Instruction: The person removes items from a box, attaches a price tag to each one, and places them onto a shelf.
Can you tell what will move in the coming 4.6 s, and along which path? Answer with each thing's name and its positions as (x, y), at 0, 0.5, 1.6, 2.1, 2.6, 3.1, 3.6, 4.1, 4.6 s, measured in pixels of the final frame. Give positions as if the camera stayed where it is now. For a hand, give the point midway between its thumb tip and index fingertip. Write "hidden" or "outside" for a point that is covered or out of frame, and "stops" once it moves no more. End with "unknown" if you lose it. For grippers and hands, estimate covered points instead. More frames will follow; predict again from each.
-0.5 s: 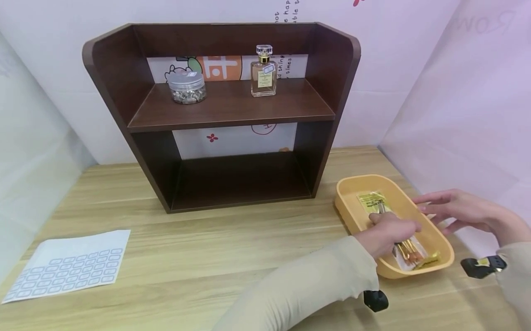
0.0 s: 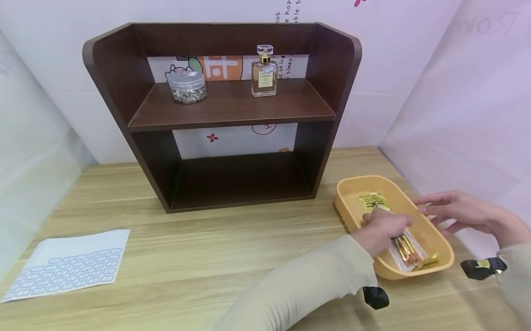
black and clear pen: hidden hidden (355, 206) (306, 216) (261, 231) (242, 242) (232, 248) stops
right hand: (420, 208) (421, 207) (419, 208) (419, 204) (417, 206) (404, 187) (353, 176) (312, 170) (281, 180)

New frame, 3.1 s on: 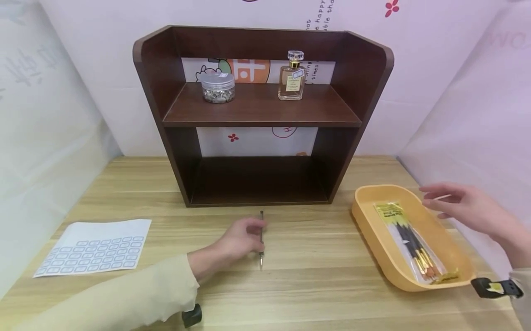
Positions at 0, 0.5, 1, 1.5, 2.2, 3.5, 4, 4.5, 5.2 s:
black and clear pen: (261, 240) (252, 245) (251, 245) (253, 246) (259, 247) stops
left hand: (271, 237) (263, 244) (263, 245) (263, 239) (210, 220) (78, 220) (68, 224) (78, 235) (84, 238)
right hand: (426, 199) (376, 183) (336, 174) (305, 183) (267, 192) (234, 213) (228, 217) stops

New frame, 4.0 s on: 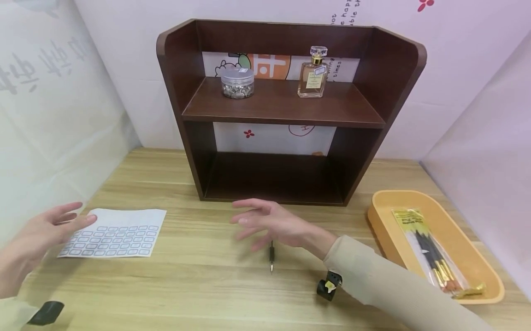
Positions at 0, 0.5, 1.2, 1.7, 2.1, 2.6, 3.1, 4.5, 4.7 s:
white sheet of blue-bordered labels: (115, 233) (117, 233) (123, 233) (144, 233) (175, 236) (210, 233) (240, 239) (248, 235) (249, 237)
left hand: (90, 210) (99, 221) (103, 225) (126, 215) (164, 208) (208, 206) (236, 207) (239, 215) (240, 218)
right hand: (241, 214) (236, 217) (239, 216) (244, 213) (247, 215) (250, 210) (252, 205) stops

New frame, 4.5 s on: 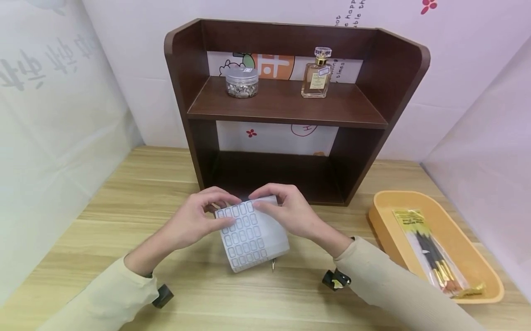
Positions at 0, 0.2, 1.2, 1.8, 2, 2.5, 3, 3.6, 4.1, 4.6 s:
white sheet of blue-bordered labels: (252, 233) (253, 235) (258, 234) (256, 236) (257, 235) (259, 230) (246, 216) (247, 214) (254, 229) (246, 224)
small price tag sticker: (249, 207) (250, 208) (256, 210) (256, 213) (257, 211) (258, 207) (260, 202) (263, 200) (257, 213) (263, 204)
left hand: (243, 213) (244, 216) (248, 215) (248, 215) (247, 213) (244, 210) (233, 202) (227, 200) (252, 195) (232, 202)
right hand: (257, 202) (259, 202) (264, 206) (263, 211) (263, 210) (263, 207) (270, 202) (273, 198) (266, 209) (272, 202)

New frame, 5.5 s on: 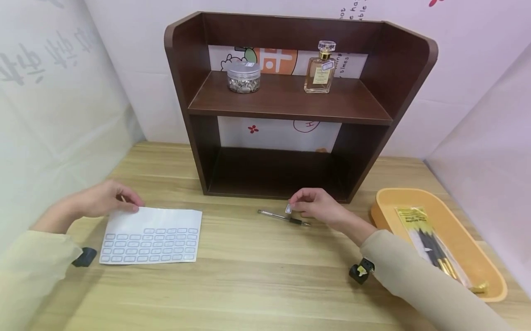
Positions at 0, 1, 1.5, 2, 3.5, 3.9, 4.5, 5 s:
black and clear pen: (284, 218) (270, 228) (264, 230) (261, 230) (268, 235) stops
white sheet of blue-bordered labels: (154, 235) (142, 233) stops
small price tag sticker: (289, 209) (285, 227) (276, 237) (269, 240) (278, 234) (279, 228) (271, 228) (270, 229)
left hand: (146, 210) (227, 214) (259, 207) (270, 207) (287, 216) (278, 214) stops
right hand: (296, 206) (293, 224) (287, 234) (278, 238) (287, 236) (288, 231) (279, 229) (279, 230)

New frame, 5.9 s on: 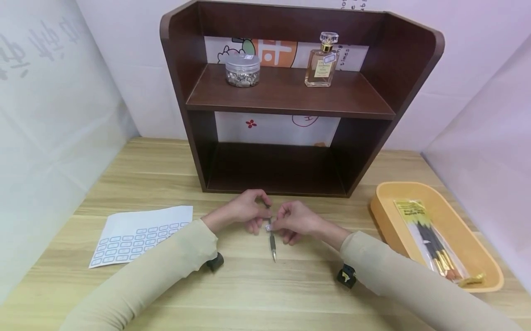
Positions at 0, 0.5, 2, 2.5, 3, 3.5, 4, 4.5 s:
black and clear pen: (271, 234) (271, 235) (270, 235) (270, 235) (272, 234) (259, 226) (262, 212) (256, 197)
small price tag sticker: (269, 227) (268, 228) (270, 227) (270, 227) (272, 227) (262, 221) (263, 206) (257, 191)
left hand: (277, 210) (276, 211) (274, 209) (275, 210) (274, 214) (277, 210) (276, 191) (265, 174)
right hand: (279, 226) (278, 227) (414, 96) (402, 93) stops

